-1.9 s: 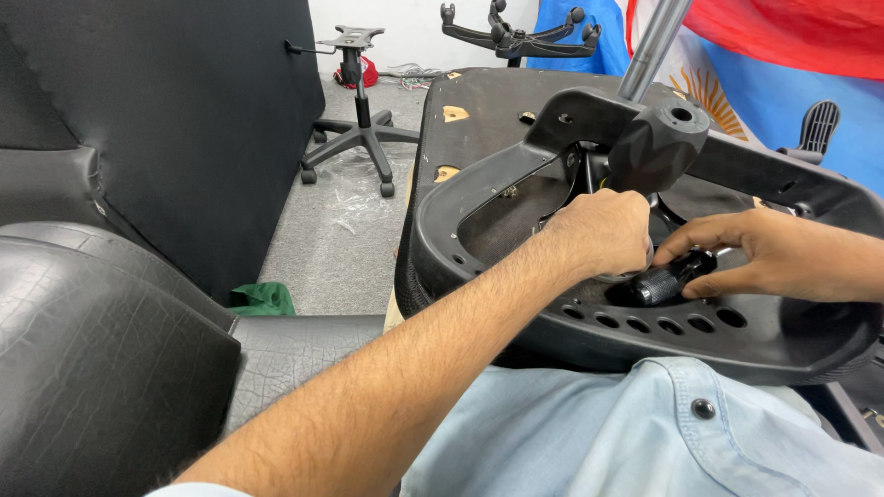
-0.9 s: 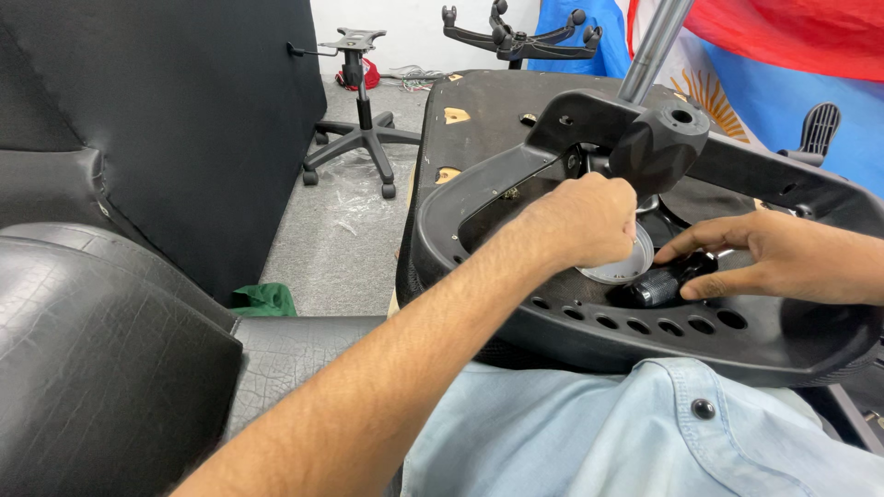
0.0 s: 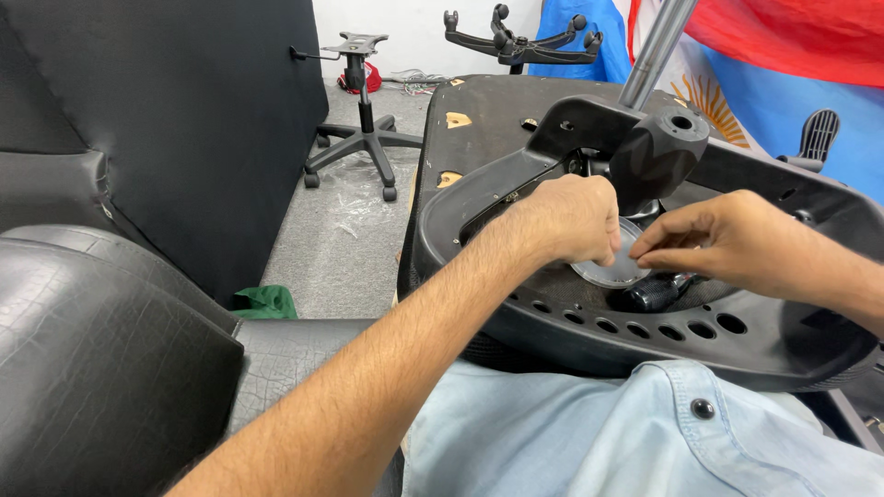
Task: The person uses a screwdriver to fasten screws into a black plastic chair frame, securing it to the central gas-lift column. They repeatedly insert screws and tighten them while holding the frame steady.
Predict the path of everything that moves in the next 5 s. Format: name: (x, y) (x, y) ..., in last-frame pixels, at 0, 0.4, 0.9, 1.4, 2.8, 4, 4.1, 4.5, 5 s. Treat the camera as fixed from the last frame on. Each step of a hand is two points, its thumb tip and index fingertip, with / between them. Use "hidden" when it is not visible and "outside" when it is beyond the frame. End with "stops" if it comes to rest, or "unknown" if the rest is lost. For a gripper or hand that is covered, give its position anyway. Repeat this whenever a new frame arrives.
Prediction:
left hand: (609, 265)/(606, 250) (556, 228)/(549, 217) (561, 226)/(546, 229) (540, 182)/(516, 133) (527, 197)/(503, 152) stops
right hand: (641, 260)/(636, 254) (597, 275)/(578, 262) (584, 271)/(580, 260) (615, 226)/(618, 225) (549, 156)/(537, 154) (535, 167)/(531, 167) (533, 171)/(534, 168) (534, 181)/(538, 178) (534, 186)/(534, 183)

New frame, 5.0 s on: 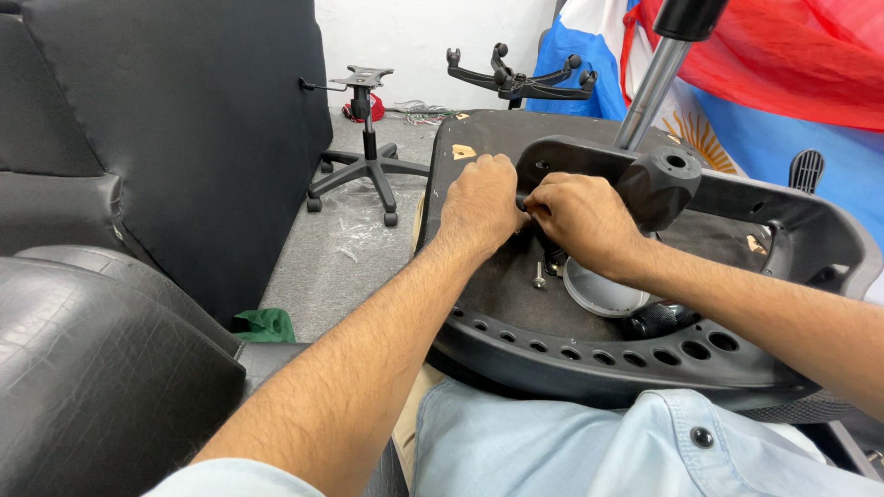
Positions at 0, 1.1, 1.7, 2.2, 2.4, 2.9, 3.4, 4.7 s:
black-handled screwdriver: (666, 319) (666, 319) (662, 308) (670, 294) (714, 236) (645, 66) (598, 83) (606, 83)
left hand: (525, 221)/(496, 180) (514, 207)/(514, 192) (513, 201)/(518, 195) (513, 198)/(516, 193) (514, 199)/(517, 193) (514, 207)/(518, 175) (516, 215)/(516, 178) (516, 210)/(516, 193)
right hand: (531, 210)/(531, 206) (690, 267)/(678, 253) (685, 310)/(658, 288) (704, 298)/(674, 278) (731, 257)/(696, 231) (628, 87)/(615, 70) (581, 109)/(578, 92) (581, 109)/(583, 98)

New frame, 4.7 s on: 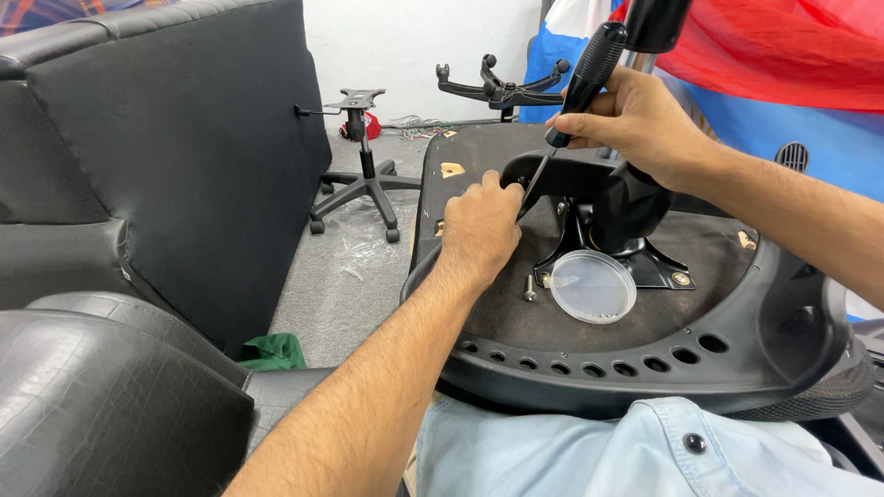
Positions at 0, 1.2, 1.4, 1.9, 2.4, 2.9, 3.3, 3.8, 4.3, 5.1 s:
black-handled screwdriver: (572, 108) (568, 113) (562, 110) (556, 111) (550, 111) (554, 115) stops
right hand: (562, 121)/(564, 109) (554, 131)/(557, 124) (551, 129)/(552, 117) (547, 138)/(547, 127) (540, 141)/(535, 130) (555, 133)/(540, 114) (547, 146)/(532, 121) (539, 149)/(544, 140) (555, 136)/(538, 118) (548, 141)/(534, 119)

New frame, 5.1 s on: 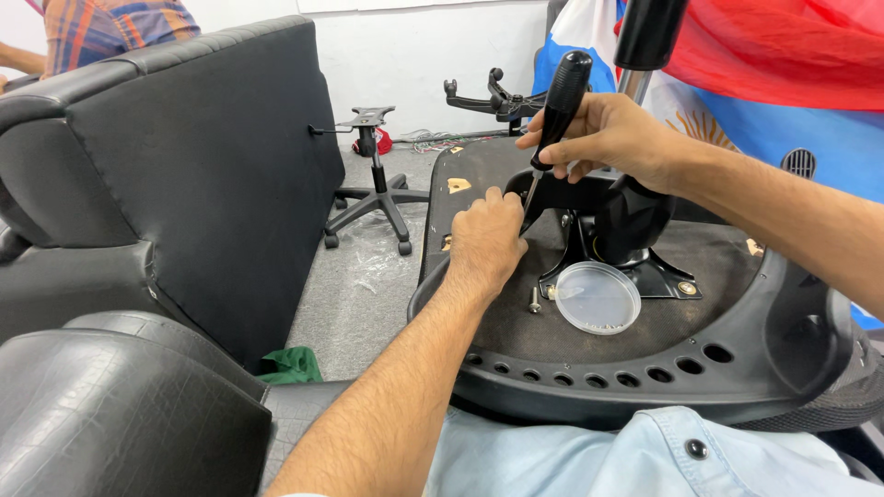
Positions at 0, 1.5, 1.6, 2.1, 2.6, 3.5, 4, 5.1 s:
left hand: (518, 240)/(507, 216) (503, 231)/(505, 203) (503, 232)/(505, 202) (510, 234)/(495, 190) (515, 241)/(498, 204) (508, 242)/(497, 202) stops

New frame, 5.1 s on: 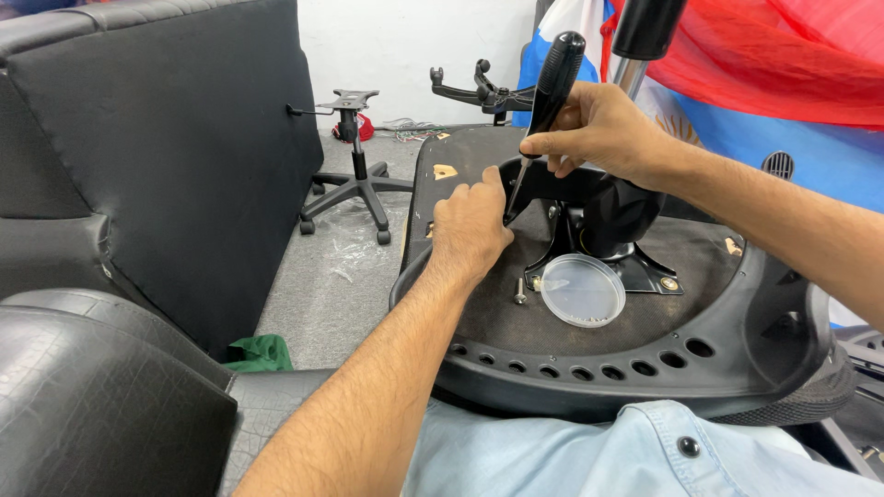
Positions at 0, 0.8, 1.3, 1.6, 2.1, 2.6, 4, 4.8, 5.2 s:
right hand: (530, 145)/(531, 133) (539, 143)/(525, 124) (541, 141)/(526, 114) (538, 144)/(528, 123) (537, 143)/(525, 122) (532, 141)/(531, 123) (542, 140)/(529, 119) (535, 139)/(531, 125) (532, 144)/(531, 128)

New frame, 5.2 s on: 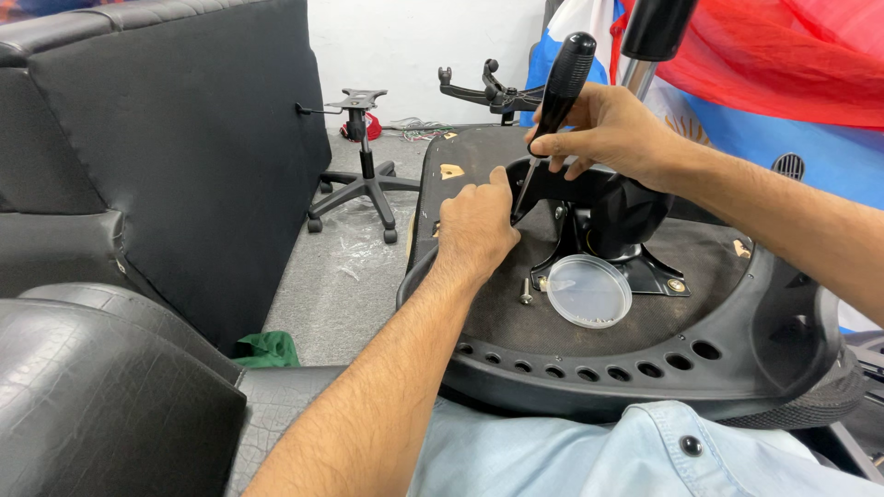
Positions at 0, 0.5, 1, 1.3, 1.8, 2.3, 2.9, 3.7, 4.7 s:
black-handled screwdriver: (548, 120) (546, 121) (591, 83) (590, 91) (587, 96) stops
left hand: (507, 232)/(495, 185) (507, 232)/(495, 188) (525, 209)/(490, 152) (605, 307)/(603, 294) (606, 325)/(614, 318) (617, 308)/(615, 309) (621, 325)/(626, 328) (613, 329)/(616, 312) (595, 331)/(611, 300)
right hand: (540, 147)/(538, 131) (546, 145)/(536, 123) (585, 85)/(590, 70) (583, 89)/(586, 81) (579, 96)/(579, 92) (576, 97)/(576, 93) (574, 98)/(577, 92) (577, 95)/(576, 93) (575, 95)/(577, 86)

